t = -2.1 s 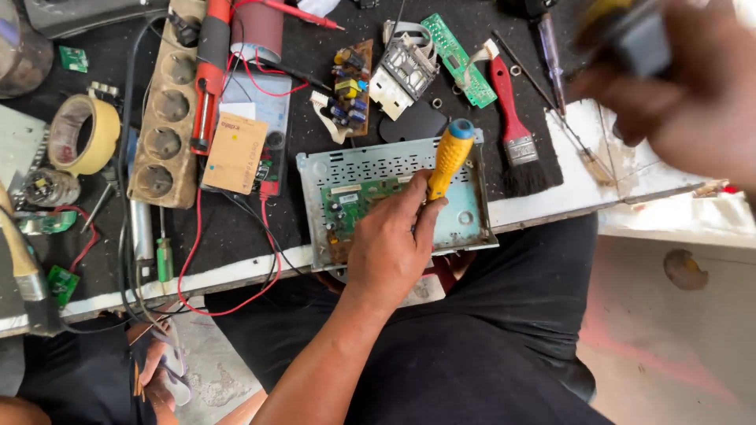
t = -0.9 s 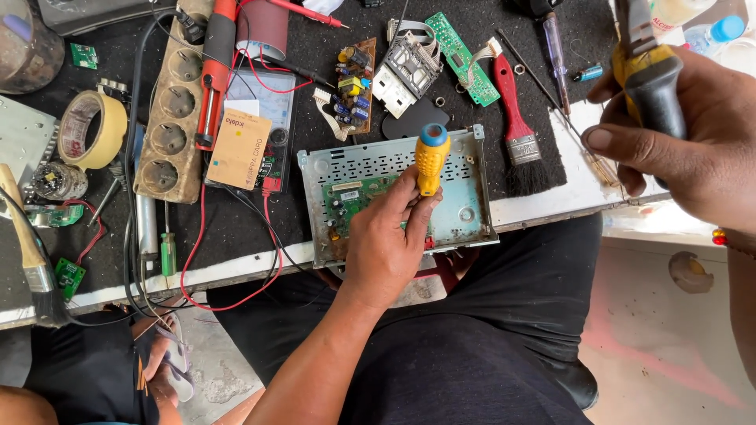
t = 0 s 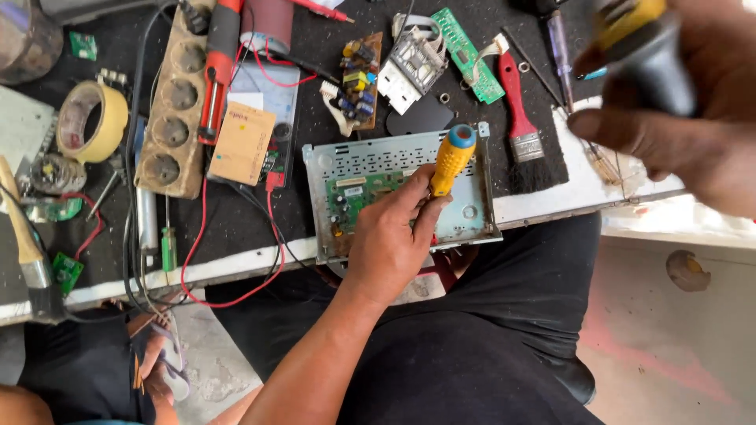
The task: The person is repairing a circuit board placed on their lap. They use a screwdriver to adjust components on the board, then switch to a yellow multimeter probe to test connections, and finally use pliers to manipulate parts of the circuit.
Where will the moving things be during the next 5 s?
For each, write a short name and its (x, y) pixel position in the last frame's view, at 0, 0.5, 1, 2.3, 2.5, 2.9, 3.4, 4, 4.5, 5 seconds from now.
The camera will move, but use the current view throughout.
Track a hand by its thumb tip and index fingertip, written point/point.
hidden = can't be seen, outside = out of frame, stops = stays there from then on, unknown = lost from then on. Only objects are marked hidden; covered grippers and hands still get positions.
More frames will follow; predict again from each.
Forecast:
yellow screwdriver with blue cap: (450, 164) (450, 166) (450, 169) (428, 174) (428, 175) (433, 174) (423, 175) (457, 231) (535, 223) (514, 213)
pliers with yellow and black handles: (641, 47) (564, 126) (517, 149) (669, 119) (672, 125) (646, 147) (559, 125) (536, 126) stops
metal screwdriver shaft: hidden hidden hidden hidden hidden hidden hidden hidden (467, 218) (451, 212)
left hand: (447, 204)/(439, 166) (446, 206)/(436, 165) (445, 206)/(437, 170) (437, 205)/(440, 179) (437, 206)/(444, 183) (439, 207)/(444, 181) (408, 219)/(403, 182) (411, 249)/(432, 219) (448, 275)/(416, 158) (446, 264)/(415, 155)
right hand: (580, 126)/(588, 75) (551, 192)/(565, 139) (582, 167)/(580, 155) (610, 179)/(622, 139) (612, 186)/(625, 143) (594, 201)/(606, 161) (545, 164)/(586, 123) (509, 256)/(501, 175) (540, 236)/(532, 212) (517, 226)/(499, 199)

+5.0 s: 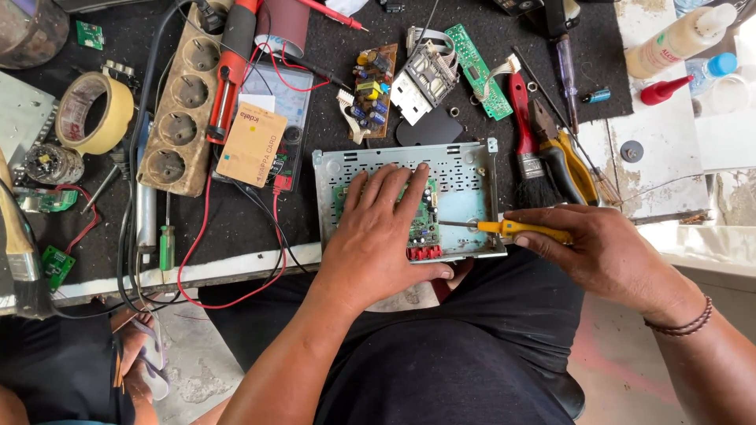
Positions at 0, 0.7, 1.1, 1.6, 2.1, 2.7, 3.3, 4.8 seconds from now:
yellow screwdriver with blue cap: (520, 229) (519, 212) (519, 223) (520, 187) (517, 190) (543, 204) (521, 250) (516, 264)
metal screwdriver shaft: (457, 224) (456, 218) (455, 220) (456, 198) (459, 217) (473, 212) (458, 234) (457, 238)
left hand: (450, 276)/(426, 167) (448, 279)/(432, 170) (453, 279)/(427, 167) (450, 271)/(426, 168) (449, 273)/(434, 166) (453, 276)/(435, 166) (434, 269)/(426, 220) (435, 268)/(424, 221)
right hand: (523, 242)/(505, 214) (520, 226)/(508, 205) (518, 238)/(510, 217) (518, 195)/(504, 176) (517, 192)/(501, 183) (540, 213)/(531, 194) (527, 270)/(525, 235) (518, 285)/(518, 248)

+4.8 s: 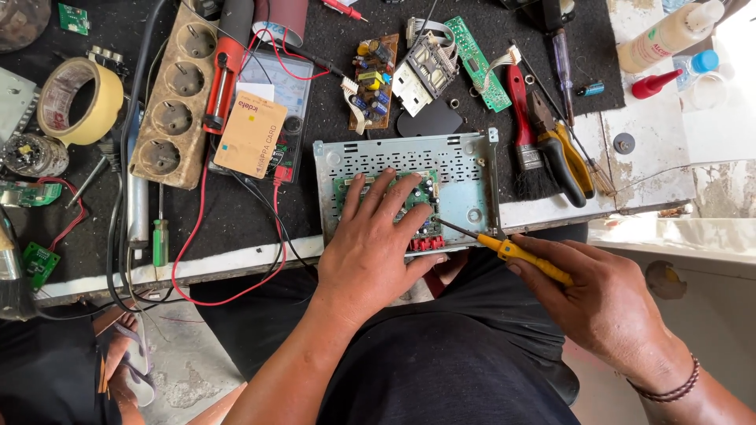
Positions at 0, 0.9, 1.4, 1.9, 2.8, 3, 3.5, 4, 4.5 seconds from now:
yellow screwdriver with blue cap: (517, 253) (517, 249) (513, 248) (467, 223) (466, 178) (453, 166) (452, 168) (457, 173) (471, 194)
pliers with yellow and black handles: (556, 145) (556, 145) (556, 145) (556, 145) (557, 137) (558, 140) (640, 128) (686, 139) (623, 197)
metal screwdriver shaft: (458, 229) (455, 225) (453, 225) (445, 218) hidden hidden hidden hidden hidden
left hand: (437, 259)/(425, 212) (439, 258)/(426, 211) (438, 258)/(425, 212) (459, 239)/(466, 176) (468, 209)/(467, 172) (461, 197)/(457, 178) (463, 199)/(456, 173) (465, 207)/(460, 177) (470, 221)/(471, 183)
right hand: (521, 273)/(519, 238) (518, 268)/(516, 229) (518, 267)/(509, 235) (499, 240)/(488, 241) (547, 165)/(570, 133) (551, 161)/(572, 136) (632, 152)/(624, 127) (698, 166)/(655, 142) (617, 236)/(637, 129)

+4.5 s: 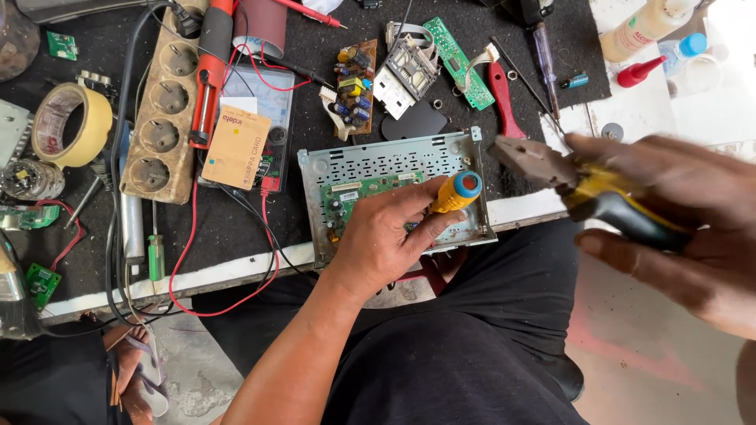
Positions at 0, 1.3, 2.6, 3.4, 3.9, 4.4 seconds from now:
yellow screwdriver with blue cap: (455, 195) (455, 191) (445, 169) (419, 161) (420, 151) (385, 167)
pliers with yellow and black handles: (593, 192) hidden hidden (589, 110) (603, 126) (539, 131)
left hand: (456, 221)/(454, 183) (456, 214)/(455, 177) (454, 208)/(447, 171) (437, 198)/(431, 168) (439, 192)/(429, 161) (406, 188)/(418, 174)
right hand: (601, 229)/(614, 121) (688, 161)/(645, 167) (562, 34)/outside (565, 180)/(578, 54) (581, 163)/(609, 97) (532, 159)/(554, 111)

